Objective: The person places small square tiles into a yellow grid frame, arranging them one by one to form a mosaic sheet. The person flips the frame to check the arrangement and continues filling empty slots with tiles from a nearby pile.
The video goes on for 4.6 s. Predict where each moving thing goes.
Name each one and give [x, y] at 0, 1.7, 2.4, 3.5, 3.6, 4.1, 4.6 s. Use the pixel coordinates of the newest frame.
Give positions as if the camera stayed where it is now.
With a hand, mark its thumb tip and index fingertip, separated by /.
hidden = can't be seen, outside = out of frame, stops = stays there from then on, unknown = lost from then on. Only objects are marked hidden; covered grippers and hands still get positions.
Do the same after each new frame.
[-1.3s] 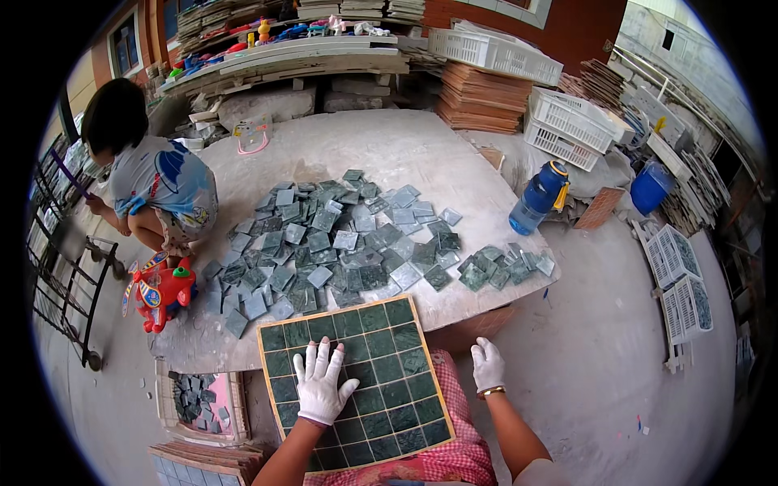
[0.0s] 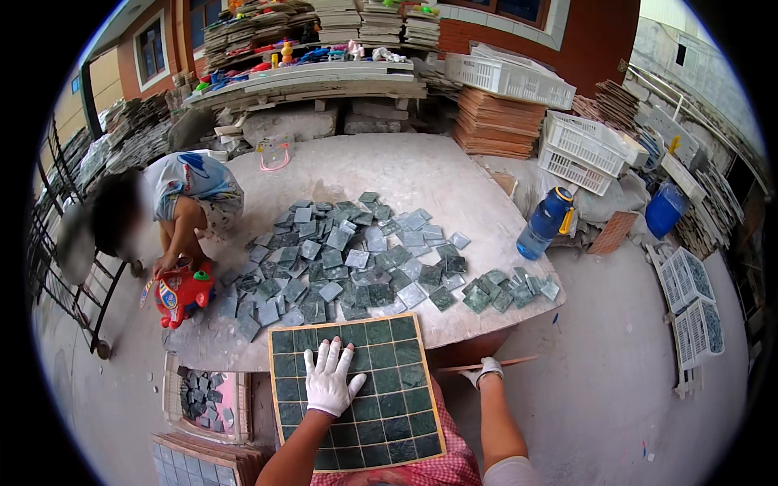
yellow grid frame: [355, 394] hidden hidden [347, 387] [348, 388] [351, 387] [330, 390]
orange backing board: [486, 364] [365, 393] [362, 388] [343, 310] [341, 312] [345, 314] [324, 317]
left hand: [363, 376]/[349, 346] [301, 438]/[300, 434] [302, 386]/[309, 383] [283, 391]/[291, 377] [281, 379]/[287, 366] [298, 340]/[295, 326] [264, 371]/[239, 331]
right hand: [484, 358]/[478, 360] [441, 457]/[426, 461] [424, 370]/[423, 373] [436, 362]/[430, 353] [430, 341]/[426, 330] [409, 320]/[409, 307] [463, 323]/[450, 297]

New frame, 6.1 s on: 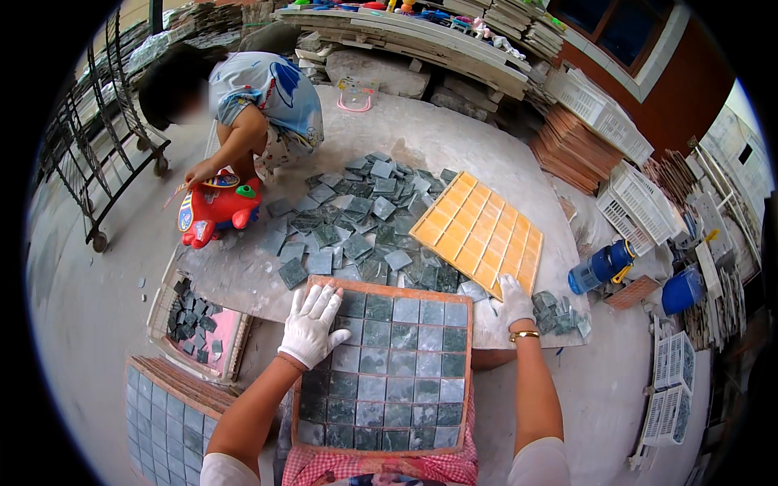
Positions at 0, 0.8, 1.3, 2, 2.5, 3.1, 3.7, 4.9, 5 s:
left hand: [348, 336]/[338, 292] [383, 344]/[383, 306] [336, 395]/[322, 349] [363, 401]/[360, 357] [347, 432]/[342, 387] [378, 453]/[377, 405] [394, 454]/[408, 419] [392, 450]/[397, 413] [378, 442]/[382, 405]
right hand: [492, 296]/[503, 274] [373, 358]/[391, 311] [416, 400]/[447, 363] [387, 383]/[408, 343] [407, 418]/[434, 380] [418, 429]/[445, 390] [428, 446]/[448, 410] [413, 444]/[423, 410] [415, 441]/[426, 408]

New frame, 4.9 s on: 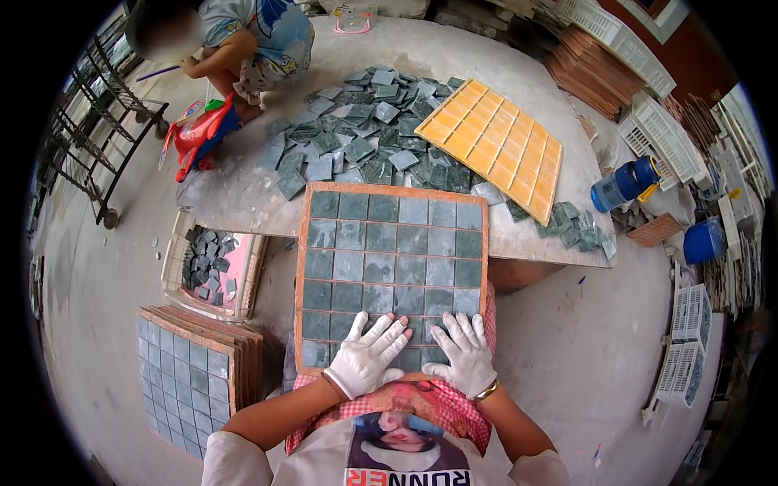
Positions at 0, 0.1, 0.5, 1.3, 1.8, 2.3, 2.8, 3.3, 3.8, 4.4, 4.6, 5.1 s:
yellow grid frame: [495, 147] [495, 147] [495, 147] [495, 147] [495, 147] [495, 147] [495, 147] [495, 147] [495, 140] [420, 278] [398, 312] [400, 296]
orange backing board: [393, 282] [389, 283] [380, 285] [374, 292] [169, 400] [154, 400] [164, 374] stops
left hand: [402, 376]/[406, 332] [386, 366]/[389, 323] [320, 374]/[307, 335] [317, 293]/[319, 291] [199, 437]/[209, 436] [202, 457]/[218, 465] [199, 452]/[202, 466] [247, 357]/[238, 348] [252, 351]/[237, 343] [310, 307]/[332, 296] [315, 351]/[320, 337] [313, 326]/[303, 311]
right hand: [425, 369]/[435, 329] [427, 366]/[439, 328] [475, 342]/[497, 318] [491, 326]/[487, 321] [270, 340]/[272, 327] [205, 355]/[216, 340] [226, 318]/[228, 323] [423, 243]/[408, 238] [522, 179]/[503, 178] [474, 357]/[456, 357] [462, 391]/[438, 387] [483, 372]/[479, 348]

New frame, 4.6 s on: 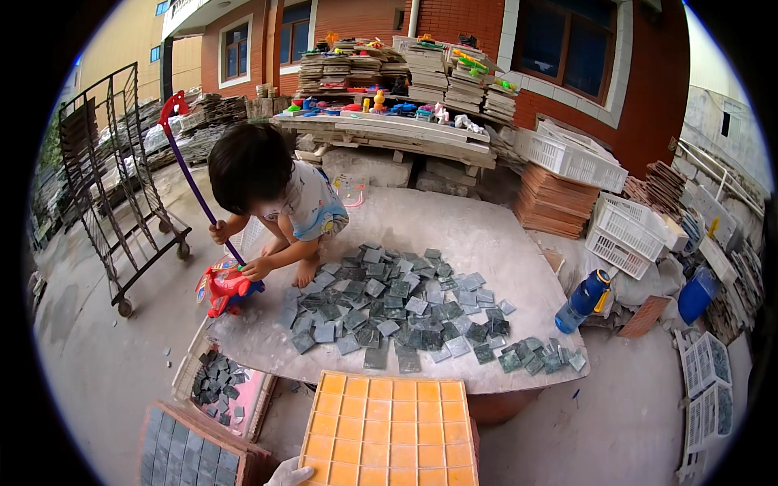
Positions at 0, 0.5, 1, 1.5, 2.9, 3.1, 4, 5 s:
yellow grid frame: [389, 440] [391, 429] [384, 419] stops
bunch of loose green tiles: hidden hidden [380, 319] [377, 310] [388, 406] [396, 406] [396, 387] [392, 384]
left hand: [319, 467]/[323, 458] [318, 449]/[310, 438] [315, 328]/[291, 308] [339, 303]/[332, 295] [384, 402]/[384, 384] [353, 378]/[341, 349] [364, 346]/[355, 330] [369, 343]/[369, 329]
right hand: outside [472, 485]/[468, 468] [420, 315]/[434, 294] [397, 287]/[405, 272] [392, 413]/[392, 386] [421, 373]/[431, 344] [421, 323]/[431, 308] [384, 352]/[386, 338]

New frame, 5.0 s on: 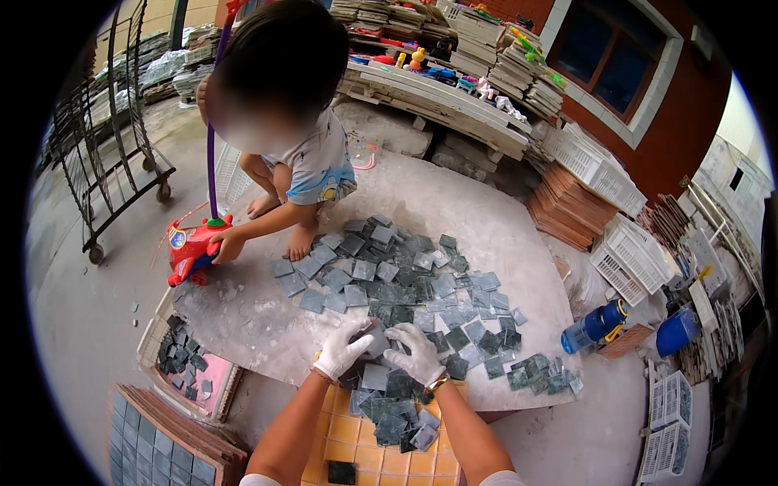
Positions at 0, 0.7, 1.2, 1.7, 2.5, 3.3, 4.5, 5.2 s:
bunch of loose green tiles: [391, 389] [386, 415] [381, 436] [382, 410] [379, 396] stops
dark green square tile: hidden hidden hidden hidden hidden [340, 458] [309, 481] [305, 477]
left hand: [373, 341]/[373, 322] [363, 388]/[350, 361] outside/[351, 463] [353, 425]/[349, 392] [347, 457]/[341, 432] [342, 471]/[328, 445] [295, 484]/[296, 468] outside/[302, 469]
right hand: [388, 352]/[390, 334] [383, 380]/[398, 349] outside/[384, 471] [408, 426]/[422, 400] [402, 448]/[422, 425] outside/[448, 471] [449, 485]/[457, 469] [438, 462]/[444, 436]

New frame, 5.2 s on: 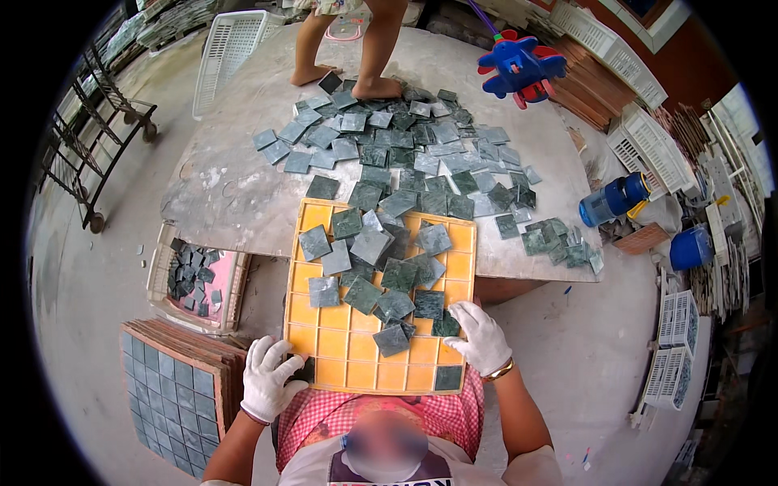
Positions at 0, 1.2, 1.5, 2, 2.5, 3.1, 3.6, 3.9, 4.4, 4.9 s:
dark green square tile: [446, 324] [403, 376] [401, 381] [420, 379] stops
grey-green square tile: [391, 340] [391, 340] [391, 340] [391, 340] [391, 342] [340, 359] [332, 362] [334, 369] stops
dark grey square tile: hidden [408, 331] [408, 331] [408, 331] [407, 331] [396, 369] [393, 376] [394, 376] [393, 378] [394, 400]
left hand: [302, 387]/[302, 361] [401, 380]/[402, 370] [387, 368]/[391, 373] [369, 360]/[366, 343] [384, 361]/[382, 332] [322, 362]/[339, 355] [315, 360]/[330, 353] [317, 364]/[333, 359] stops
right hand: [449, 341]/[454, 308] [407, 392]/[416, 356] [408, 398]/[415, 361] [423, 397]/[425, 369] [407, 338]/[409, 318] [407, 367]/[404, 354] [399, 380]/[400, 362] [400, 367]/[401, 355] [396, 397]/[395, 365] [407, 407]/[403, 397]

